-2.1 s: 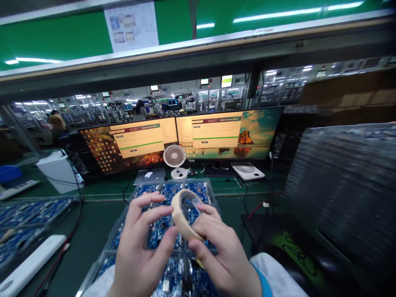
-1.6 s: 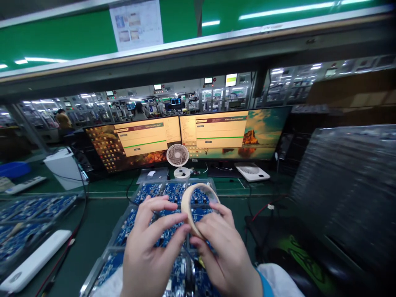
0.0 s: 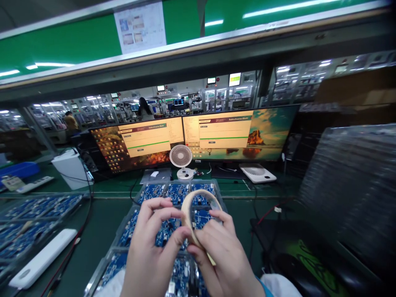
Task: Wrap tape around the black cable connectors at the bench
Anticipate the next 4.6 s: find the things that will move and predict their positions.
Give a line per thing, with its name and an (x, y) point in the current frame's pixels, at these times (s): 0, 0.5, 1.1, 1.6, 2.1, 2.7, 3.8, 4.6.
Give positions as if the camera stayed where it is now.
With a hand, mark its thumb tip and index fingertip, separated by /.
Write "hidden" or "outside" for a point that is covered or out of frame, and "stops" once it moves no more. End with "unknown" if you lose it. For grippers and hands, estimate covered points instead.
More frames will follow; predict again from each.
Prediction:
roll of beige masking tape: (202, 217) (199, 216) (208, 212) (208, 211) (208, 209) (213, 209) (211, 210) (215, 211)
left hand: (181, 224)/(183, 221) (181, 220)/(182, 222) (187, 220)/(191, 230) (189, 216)/(192, 226) (191, 221)/(194, 227) (191, 213)/(193, 207) (194, 219)/(196, 228) (198, 227)/(197, 231)
right hand: (193, 242)/(187, 246) (194, 239)/(188, 244) (203, 228)/(197, 232) (206, 222)/(207, 237) (206, 221)/(206, 236) (208, 222)/(206, 236) (202, 220)/(201, 233) (205, 225)/(203, 238)

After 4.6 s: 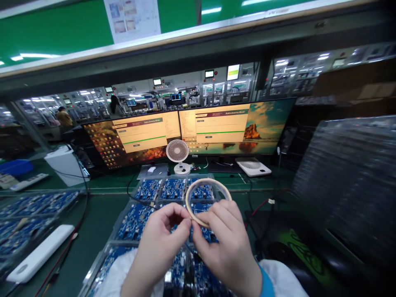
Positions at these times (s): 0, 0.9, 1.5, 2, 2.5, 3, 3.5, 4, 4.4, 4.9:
roll of beige masking tape: (209, 203) (208, 206) (208, 204) (219, 205) (198, 199) (200, 199) (205, 196) (206, 197) (204, 201) (204, 201)
left hand: (192, 218)/(191, 222) (193, 214)/(175, 186) (193, 213)/(174, 192) (186, 203)/(168, 192) (181, 207)/(178, 187) (179, 205)/(169, 183) (178, 205)/(170, 182) (183, 206)/(188, 211) (182, 207)/(185, 214) (184, 207)/(184, 196)
right hand: (198, 217)/(196, 229) (199, 219)/(201, 235) (198, 216)/(198, 230) (205, 216)/(203, 221) (206, 208)/(201, 193) (199, 217)/(191, 203) (197, 211)/(193, 211) (198, 213)/(192, 214) (197, 215)/(193, 220) (197, 215)/(194, 221)

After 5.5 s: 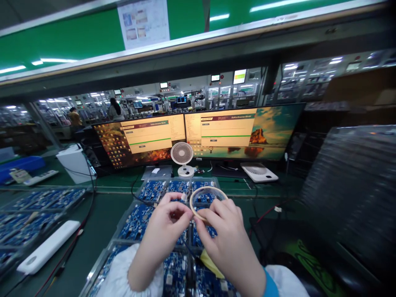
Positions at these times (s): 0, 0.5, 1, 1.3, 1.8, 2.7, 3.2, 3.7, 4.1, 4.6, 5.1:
roll of beige masking tape: (209, 205) (215, 207) (222, 204) (218, 206) (213, 204) (216, 205) (220, 208) (216, 204) (216, 205) (218, 209) (215, 212)
left hand: (191, 211)/(194, 220) (193, 215)/(198, 226) (199, 211)/(203, 220) (197, 213)/(199, 224) (194, 208)/(197, 219) (195, 212)/(197, 223) (199, 210)/(200, 223) (197, 216)/(197, 220) (196, 212)/(194, 216) (189, 212)/(188, 211) (178, 195)/(187, 210)
right hand: (199, 216)/(196, 223) (203, 218)/(201, 226) (209, 212)/(206, 221) (205, 216)/(204, 227) (202, 216)/(202, 227) (201, 215)/(202, 228) (205, 215)/(204, 233) (201, 215)/(202, 227) (200, 215)/(199, 227) (203, 219)/(200, 226) (215, 203)/(205, 205)

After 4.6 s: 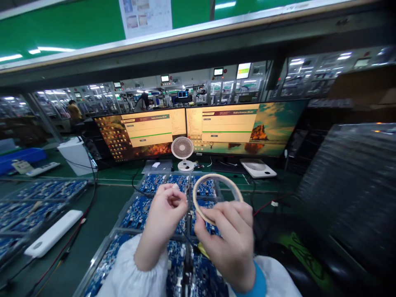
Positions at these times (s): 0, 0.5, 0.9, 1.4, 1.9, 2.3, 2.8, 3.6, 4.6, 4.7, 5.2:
roll of beige masking tape: (218, 200) (214, 203) (206, 222) (205, 211) (208, 193) (207, 194) (214, 191) (213, 193) (215, 193) (214, 193) (215, 197)
left hand: (189, 203)/(188, 202) (179, 187)/(187, 201) (174, 186)/(189, 204) (173, 188)/(174, 196) (194, 200)/(172, 175) (189, 196)/(168, 171) (195, 198)/(173, 171) (198, 202)/(177, 171) (197, 201)/(175, 171) (196, 201)/(173, 170) (195, 205)/(165, 169)
right hand: (203, 209)/(200, 216) (215, 195)/(205, 196) (201, 205)/(194, 207) (211, 203)/(200, 199) (210, 204)/(207, 192) (209, 207)/(201, 197) (210, 200)/(202, 197) (205, 205)/(201, 210) (203, 205)/(200, 210) (203, 205)/(200, 210) (198, 208)/(196, 211)

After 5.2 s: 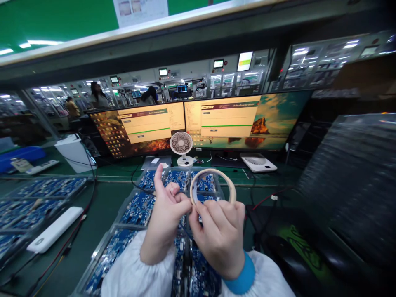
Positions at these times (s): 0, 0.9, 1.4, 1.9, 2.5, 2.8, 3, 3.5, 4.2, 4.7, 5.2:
roll of beige masking tape: (213, 192) (213, 192) (208, 203) (202, 212) (202, 215) (203, 217) (201, 219) (203, 213) (211, 210) (220, 205) (215, 194)
left hand: (193, 200)/(162, 165) (174, 188)/(157, 164) (174, 187)/(181, 181) (174, 184)/(186, 185) (179, 187)/(192, 194) (178, 188)/(185, 184) (178, 186)/(179, 176) (178, 188)/(175, 170) (172, 195)/(169, 179) (161, 157)/(159, 155) (168, 157)/(167, 154)
right hand: (196, 204)/(194, 207) (203, 198)/(213, 213) (207, 193)/(203, 204) (201, 204)/(195, 215) (198, 203)/(192, 208) (196, 204)/(191, 215) (193, 206)/(189, 214) (195, 207)/(197, 216) (204, 205)/(198, 184) (212, 196)/(206, 192) unknown

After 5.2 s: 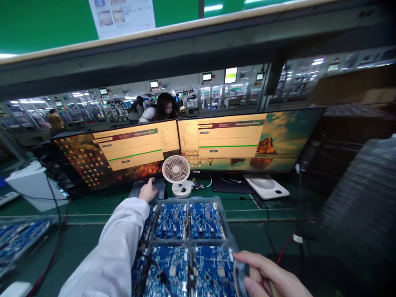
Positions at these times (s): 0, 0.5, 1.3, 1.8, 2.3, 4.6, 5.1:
roll of beige masking tape: (239, 288) (228, 260) (140, 203) (151, 186) (148, 187) (150, 187) (147, 185)
left hand: (160, 184)/(159, 180) (176, 238)/(172, 207) (138, 210)/(150, 187) (159, 182)/(158, 173) (171, 169)/(165, 161) (156, 188)/(155, 183) (164, 186)/(163, 182)

